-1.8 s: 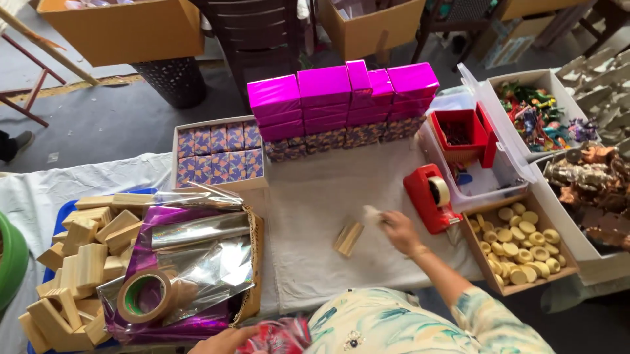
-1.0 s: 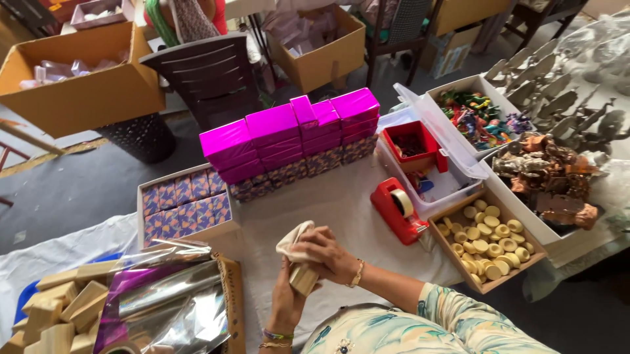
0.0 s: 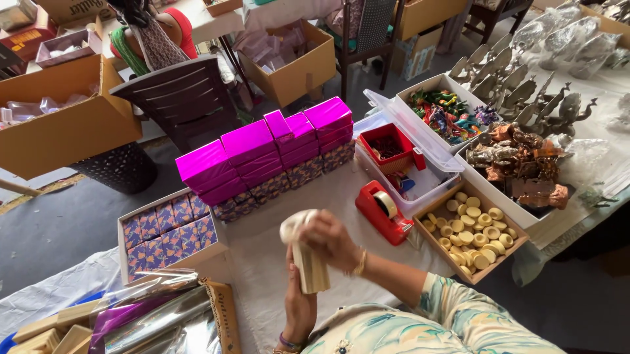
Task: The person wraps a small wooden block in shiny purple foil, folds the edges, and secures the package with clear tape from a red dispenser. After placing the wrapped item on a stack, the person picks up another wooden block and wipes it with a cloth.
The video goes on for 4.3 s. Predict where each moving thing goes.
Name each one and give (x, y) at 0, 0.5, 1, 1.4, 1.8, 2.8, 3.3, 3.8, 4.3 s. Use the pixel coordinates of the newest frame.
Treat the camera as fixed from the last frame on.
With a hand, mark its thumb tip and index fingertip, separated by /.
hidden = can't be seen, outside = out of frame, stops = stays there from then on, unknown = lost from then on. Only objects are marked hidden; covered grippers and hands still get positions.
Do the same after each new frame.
wooden block box with swivel lid: (311, 265) (295, 251) (290, 260) (288, 259) (276, 240) (292, 247) (309, 262) (284, 255) (278, 271)
cream wiping cloth: (296, 226) (287, 272) (289, 248) (283, 256) (279, 255) (309, 252) (332, 276) (290, 285) (295, 277)
left hand: (290, 265)/(293, 244) (282, 265)/(279, 239) (280, 280)/(280, 247) (280, 275)/(273, 252) (261, 256)/(256, 232) (285, 260)/(264, 237) (319, 288)/(275, 244) (274, 276)/(265, 253) (273, 285)/(288, 264)
right hand: (304, 249)/(300, 243) (298, 292)/(290, 285) (288, 276)/(288, 268) (282, 275)/(281, 270) (281, 262)/(281, 258) (304, 271)/(284, 248) (322, 293)/(304, 273) (297, 290)/(285, 273) (303, 279)/(291, 274)

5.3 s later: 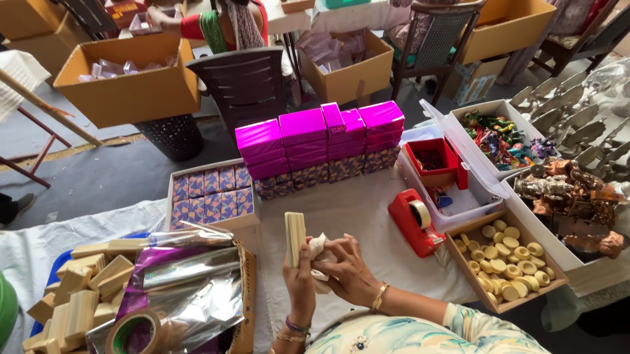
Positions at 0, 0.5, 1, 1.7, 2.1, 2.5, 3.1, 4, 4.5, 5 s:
wooden block box with swivel lid: (298, 244) (293, 222) (307, 242) (309, 236) (306, 228) (308, 214) (335, 223) (301, 216) (309, 221) (321, 248)
cream wiping cloth: (319, 258) (326, 252) (341, 263) (339, 259) (338, 265) (339, 260) (349, 232) (362, 248) (355, 283) (403, 263)
left hand: (302, 246)/(310, 237) (298, 225)/(301, 209) (334, 248)/(321, 216) (319, 238)/(323, 235) (323, 232)/(317, 221) (327, 220)/(319, 210) (346, 227)/(343, 221) (301, 211)/(307, 214) (303, 214)/(310, 218) (313, 244)/(310, 246)
right hand: (323, 276)/(309, 264) (337, 241)/(333, 243) (344, 262)/(337, 248) (352, 264)/(340, 255) (343, 264)/(340, 253) (343, 268)/(336, 258) (348, 253)/(340, 242) (359, 240)/(365, 249) (343, 265)/(364, 275) (434, 242)/(437, 229)

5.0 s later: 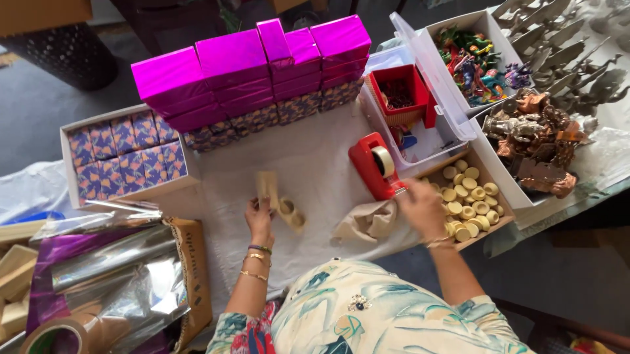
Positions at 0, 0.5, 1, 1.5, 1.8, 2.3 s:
small round wooden lids: hidden (440, 190) (453, 180) (352, 196) (302, 201) (292, 184)
left hand: (267, 197)/(263, 197) (270, 209)/(262, 206) (259, 215)/(248, 212) (298, 225)/(289, 210) (303, 209)/(301, 192) (278, 193)/(276, 182)
right hand: (396, 196)/(401, 181) (433, 193)/(442, 185) (445, 177)/(458, 187) (351, 197)/(350, 196) (307, 199)/(301, 197) (299, 180)/(293, 174)

